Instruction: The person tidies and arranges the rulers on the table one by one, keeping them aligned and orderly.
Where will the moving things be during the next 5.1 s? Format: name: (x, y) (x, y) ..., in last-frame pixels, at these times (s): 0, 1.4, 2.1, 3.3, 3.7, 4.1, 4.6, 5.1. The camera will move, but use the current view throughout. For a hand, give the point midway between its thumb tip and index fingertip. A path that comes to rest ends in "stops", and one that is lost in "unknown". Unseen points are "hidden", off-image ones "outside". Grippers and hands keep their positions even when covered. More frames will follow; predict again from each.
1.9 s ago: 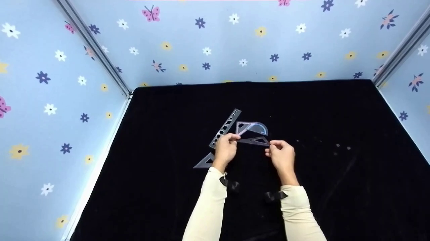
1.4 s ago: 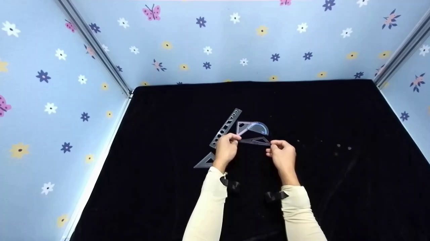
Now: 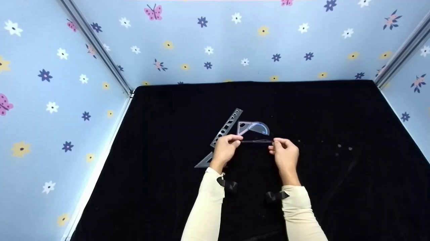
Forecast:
clear narrow 30-60 set square: (260, 141) (259, 140) (258, 142) (257, 146) (256, 148) (256, 152) (254, 156) (255, 158)
left hand: (236, 137) (234, 139) (233, 142) (232, 147) (231, 149) (230, 152) (229, 156) (231, 157)
right hand: (270, 137) (268, 138) (267, 144) (266, 144) (265, 146) (265, 149) (263, 154) (264, 157)

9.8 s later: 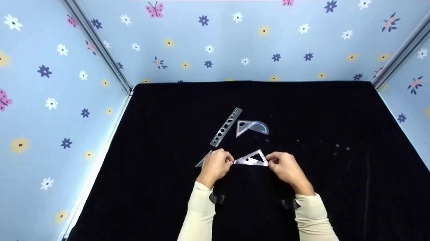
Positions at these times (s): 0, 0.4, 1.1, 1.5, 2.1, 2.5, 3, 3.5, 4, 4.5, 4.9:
left hand: (227, 159) (227, 159) (227, 159) (229, 159) (231, 153) (234, 148) (236, 140) stops
right hand: (263, 158) (263, 158) (264, 158) (263, 157) (263, 155) (262, 155) (262, 153) (262, 142) (260, 128) (252, 125) (250, 126)

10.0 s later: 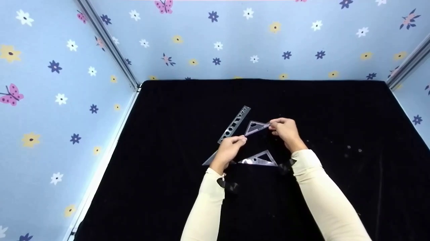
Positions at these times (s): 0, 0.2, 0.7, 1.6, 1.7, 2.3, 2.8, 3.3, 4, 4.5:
clear pinkish isosceles set square: (255, 127) (255, 127) (257, 128) (256, 130) (257, 130) (258, 131) (257, 131) (257, 133) (260, 136) (263, 137)
right hand: (266, 120) (267, 121) (268, 122) (268, 123) (268, 124) (270, 126) (268, 126) (269, 128) (273, 132) (276, 134)

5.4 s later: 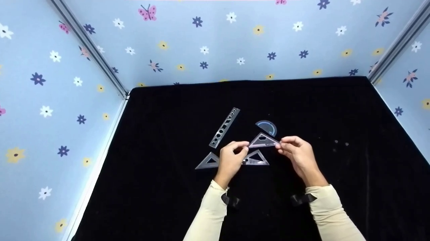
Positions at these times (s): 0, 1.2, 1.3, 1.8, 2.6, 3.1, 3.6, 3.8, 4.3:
clear pinkish isosceles set square: (263, 141) (272, 145) (272, 145) (276, 147) (281, 149) (287, 149) (290, 151) stops
left hand: (243, 143) (251, 148) (252, 148) (256, 150) (260, 152) (266, 152) (270, 154) stops
right hand: (276, 139) (284, 145) (286, 145) (289, 147) (293, 148) (299, 148) (302, 150) stops

